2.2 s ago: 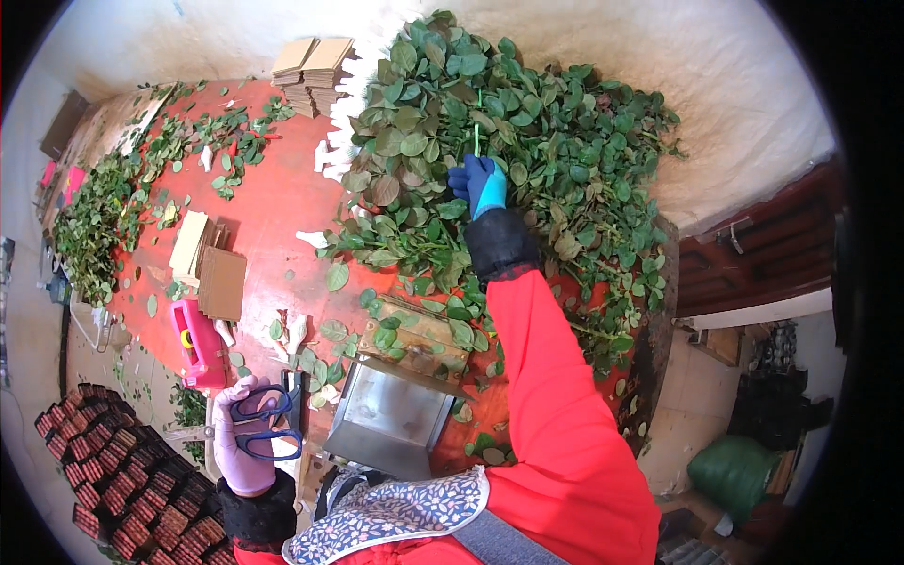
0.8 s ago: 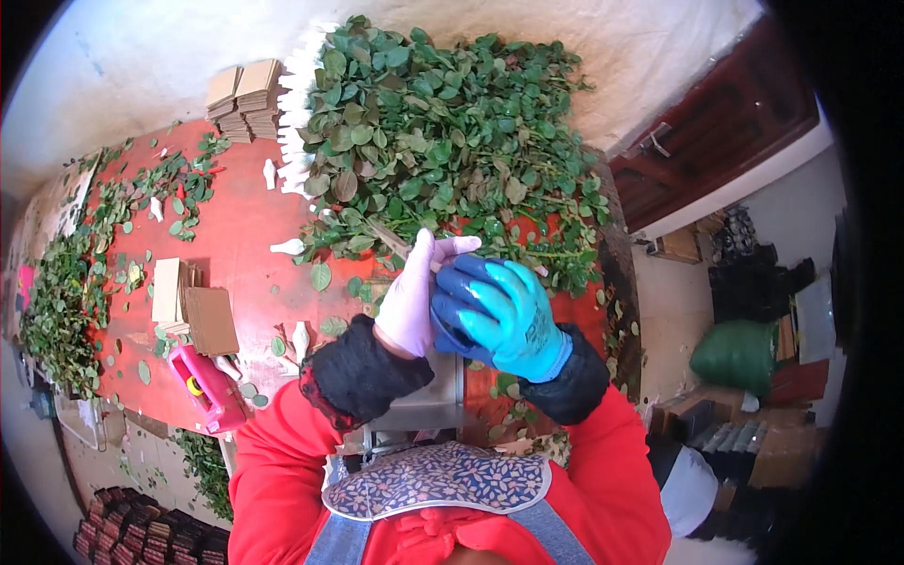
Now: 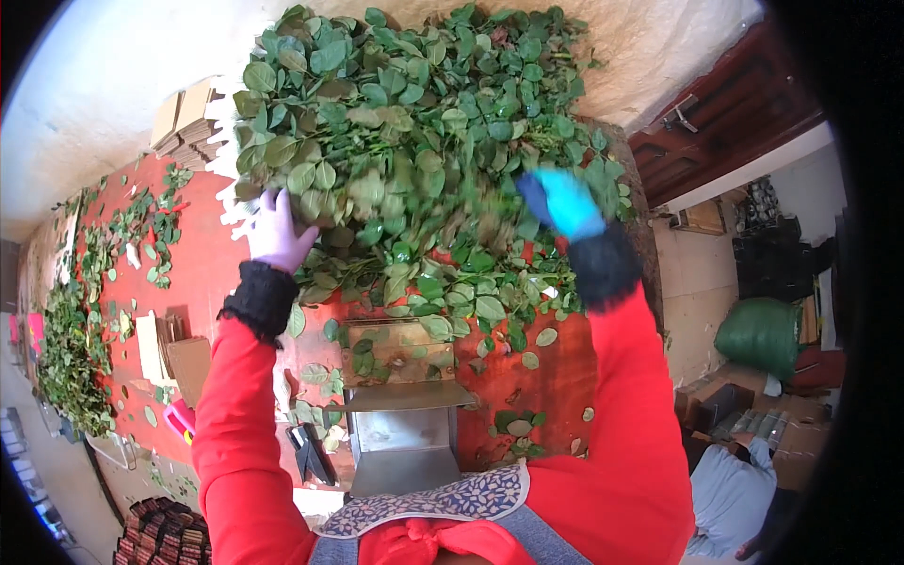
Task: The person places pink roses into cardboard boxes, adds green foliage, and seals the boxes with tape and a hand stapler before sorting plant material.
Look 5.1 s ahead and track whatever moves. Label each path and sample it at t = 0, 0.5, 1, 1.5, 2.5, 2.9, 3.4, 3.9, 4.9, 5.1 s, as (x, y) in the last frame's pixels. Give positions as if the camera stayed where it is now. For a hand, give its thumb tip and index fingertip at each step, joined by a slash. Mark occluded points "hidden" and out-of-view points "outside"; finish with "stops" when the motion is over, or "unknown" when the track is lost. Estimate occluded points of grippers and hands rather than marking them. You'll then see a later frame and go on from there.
blue-handled scissors: hidden hidden hidden hidden (459, 75) (445, 34) (453, 36) (461, 37) hidden hidden
bunch of leafy rose stems: (381, 191) (368, 210) (364, 257) (365, 252) (393, 259) stops
left hand: (308, 230)/(282, 188) (294, 239)/(282, 221) (278, 285)/(297, 269) (271, 236)/(276, 233) (292, 262)/(285, 261) (299, 254)/(295, 255) (301, 257)/(286, 242) (310, 269)/(297, 257) (314, 289)/(307, 280) (315, 285)/(301, 270)
right hand: (524, 185)/(528, 182) (485, 102)/(490, 99) (482, 223)/(487, 221) (450, 188)/(459, 189) (474, 67)/(452, 61) (441, 26)/(440, 25) (417, 162)/(423, 156) (451, 15)/(456, 23) (446, 136)/(445, 130) (458, 94)/(460, 92)

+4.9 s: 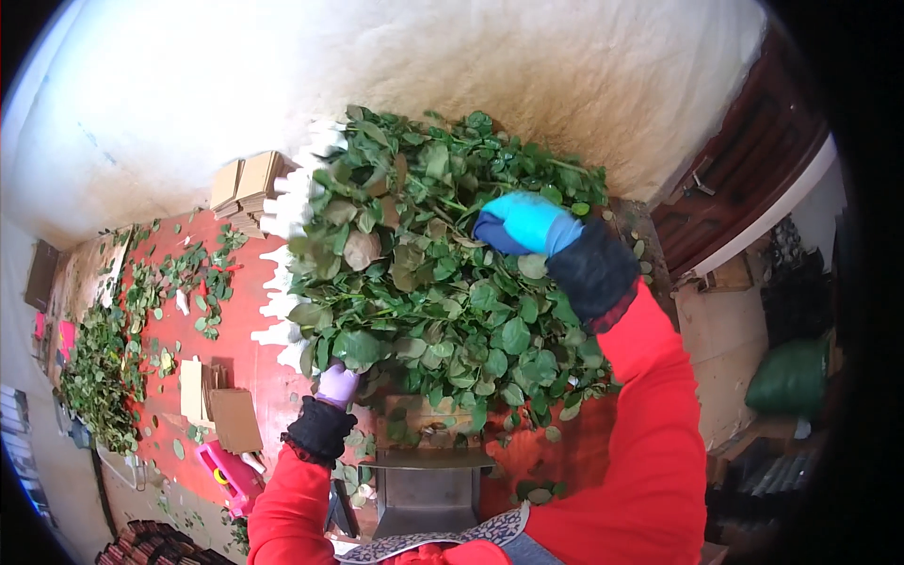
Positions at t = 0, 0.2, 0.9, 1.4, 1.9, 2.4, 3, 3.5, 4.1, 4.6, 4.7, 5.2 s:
blue-handled scissors: hidden hidden hidden (549, 258) (443, 380) (180, 452) (191, 467) hidden hidden hidden hidden hidden
left hand: (358, 360)/(352, 352) (361, 358)/(348, 342) (344, 340)/(352, 345) (355, 307)/(355, 307) (352, 526)/(370, 430) (187, 457)/(184, 457) (208, 519)/(202, 514) outside outside outside outside outside
right hand: (486, 234)/(486, 227) (497, 198)/(499, 194) (377, 248)/(380, 242) (568, 290)/(573, 262) (493, 427)/(488, 391) (428, 504)/(401, 491) outside outside (465, 560)/(466, 537) (479, 456)/(471, 444) (485, 448)/(473, 439) (487, 442)/(488, 433)

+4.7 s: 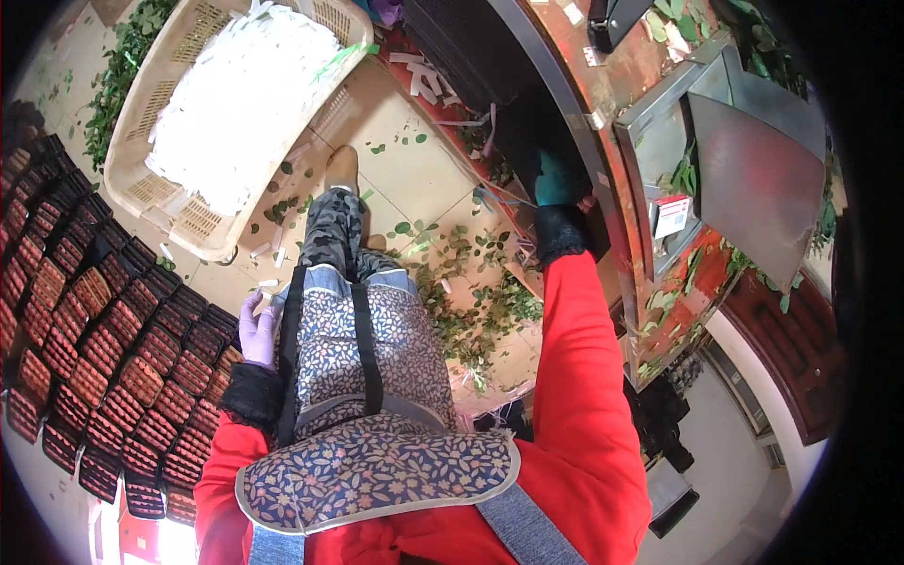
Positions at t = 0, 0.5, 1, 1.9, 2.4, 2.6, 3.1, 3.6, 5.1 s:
black wrapping sheet with clear film: hidden (528, 142) (539, 144) (473, 177) (386, 210) (334, 242) (329, 288) (210, 228) (463, 394)
left hand: (267, 310)/(260, 293) (267, 297)/(261, 280) (277, 299)/(274, 282) (446, 251)/(438, 220) (247, 278)/(258, 226) (143, 362)/(143, 287) (258, 369)/(308, 361) (196, 268)/(153, 236) (455, 543)/(486, 539)
right hand: (545, 164)/(549, 144) (565, 162)/(567, 155) (582, 147)/(584, 144) (422, 272)/(430, 250) (458, 216)/(444, 197) (488, 195)/(472, 178) (330, 235)/(300, 237) (428, 260)/(415, 252) (453, 370)/(457, 350)

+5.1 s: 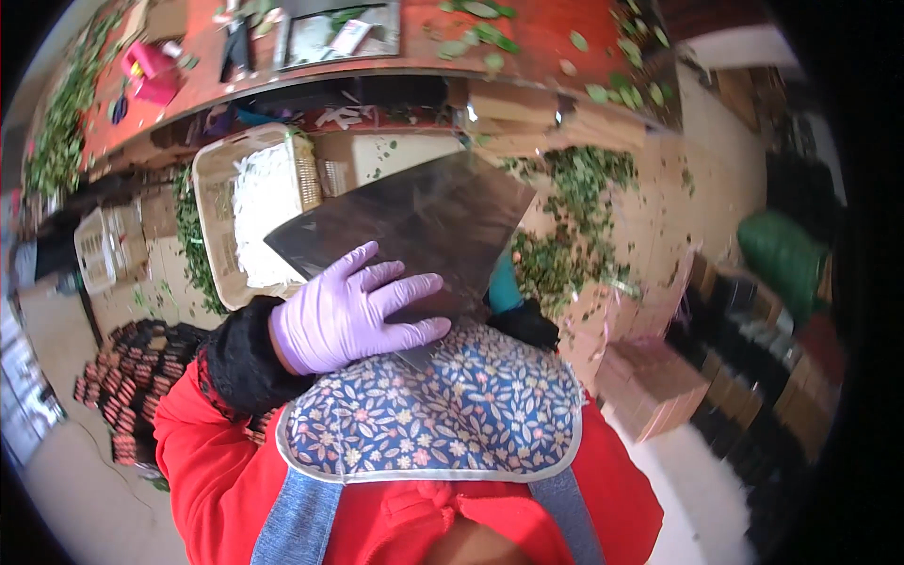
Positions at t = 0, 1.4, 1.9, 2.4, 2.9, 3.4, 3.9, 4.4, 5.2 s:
black wrapping sheet with clear film: (417, 233) (551, 82) (584, 191) (599, 203) (620, 236) (659, 219) (631, 172) (573, 54) outside
left hand: (391, 330)/(442, 326) (520, 106)/(508, 21) (505, 173)/(527, 113) (433, 177)/(459, 143) (615, 84)/(609, 92) (591, 210)/(620, 134) (519, 279)/(593, 194) (511, 184)/(526, 52) (246, 34)/(266, 12)
right hand: (484, 252)/(479, 236) (588, 131)/(594, 121) (624, 227)/(622, 217) (634, 250)/(638, 239) (606, 410)/(623, 386) (677, 265)/(684, 255) (698, 167)/(693, 164) (628, 4)/(621, 11) outside

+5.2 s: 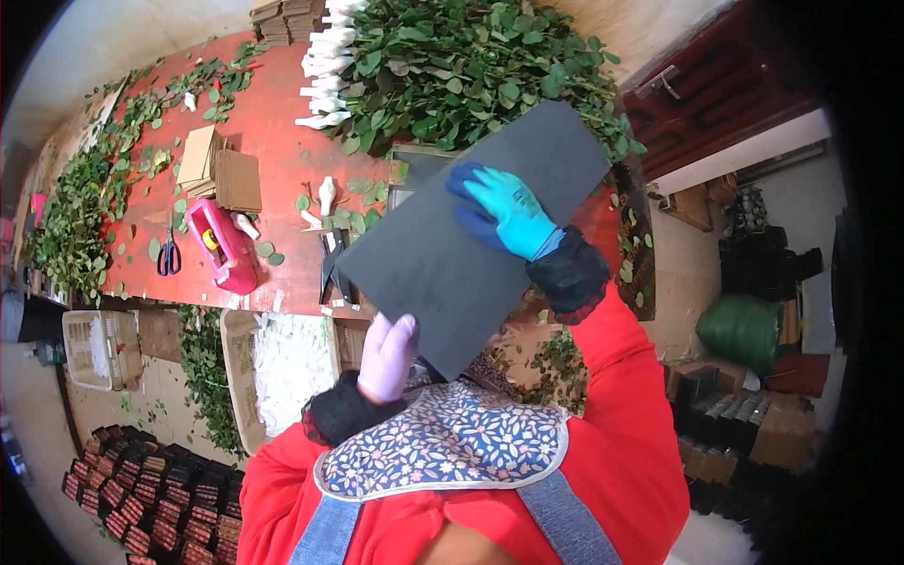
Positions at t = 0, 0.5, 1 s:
black wrapping sheet with clear film: (466, 240) (445, 209) (450, 214)
left hand: (409, 317)/(417, 287) (416, 336)/(438, 316) (429, 331)/(453, 313)
right hand: (468, 208)/(460, 183) (424, 236)/(406, 220) (420, 252)/(404, 248)

